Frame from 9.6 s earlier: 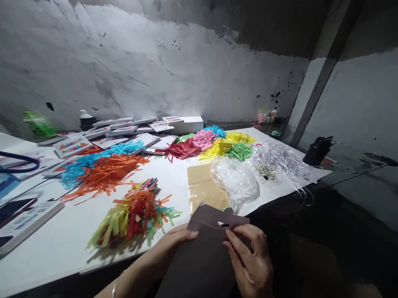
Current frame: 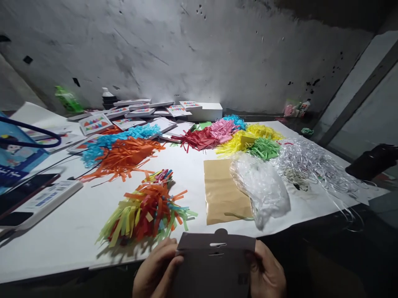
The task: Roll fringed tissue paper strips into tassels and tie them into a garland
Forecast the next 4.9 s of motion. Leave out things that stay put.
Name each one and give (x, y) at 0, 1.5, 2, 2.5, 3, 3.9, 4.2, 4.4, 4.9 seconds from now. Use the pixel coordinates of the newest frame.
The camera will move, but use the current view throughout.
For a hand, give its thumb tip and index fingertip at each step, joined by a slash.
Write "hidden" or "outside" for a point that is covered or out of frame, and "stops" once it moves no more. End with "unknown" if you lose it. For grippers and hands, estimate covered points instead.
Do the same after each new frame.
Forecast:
white printed garland box: (215, 267) (209, 286) (208, 285) (208, 286) (207, 288) stops
right hand: (249, 254)/(240, 256) (225, 249)/(214, 241) (222, 241)/(210, 240) (225, 237)/(214, 236) (223, 244)/(216, 244) (222, 238)/(214, 239) (220, 249)/(217, 246) (219, 249)/(229, 251) (229, 249)/(229, 264)

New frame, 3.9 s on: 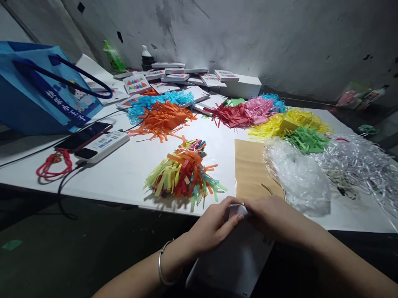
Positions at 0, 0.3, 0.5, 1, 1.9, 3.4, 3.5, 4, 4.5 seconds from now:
white printed garland box: (233, 254) (234, 254) (234, 254) (235, 255) (233, 256) (172, 223) stops
tan glossy sticker sheet: (255, 170) (255, 170) (255, 170) (255, 170) (255, 170) (248, 207) (247, 208) (249, 216) (237, 213)
small green paper strip: (267, 190) (267, 190) (267, 190) (267, 190) (267, 190) hidden hidden (338, 220) hidden
left hand: (242, 216)/(243, 211) (240, 217)/(241, 212) (243, 219)/(239, 219) (230, 210)/(225, 228) (227, 206)/(221, 234) (225, 217)/(230, 216) (224, 214)/(228, 214) (221, 215)/(229, 211) (238, 234)/(247, 216)
right hand: (253, 216)/(244, 215) (252, 226)/(249, 222) (251, 226)/(262, 231) (270, 232)/(264, 244) (279, 237)/(266, 260) (263, 221)/(260, 222) (261, 223)/(258, 218) (296, 223)/(292, 213) (262, 229)/(263, 221)

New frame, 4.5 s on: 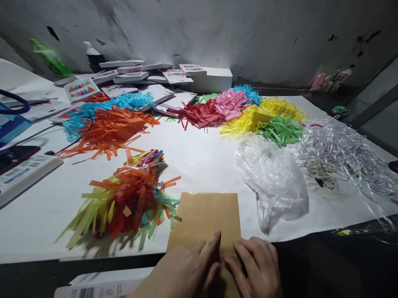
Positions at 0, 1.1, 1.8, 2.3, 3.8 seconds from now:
white printed garland box: (103, 286) (103, 286) (103, 286) (103, 286) outside
tan glossy sticker sheet: (206, 236) (207, 239) (207, 238) (206, 239) (189, 209)
left hand: (206, 265)/(219, 237) (210, 270)/(224, 237) (210, 267)/(224, 237) (210, 261)/(222, 231) (166, 229)/(169, 239)
right hand: (234, 255)/(235, 244) (242, 246)/(236, 244) (247, 262)/(235, 255) unknown

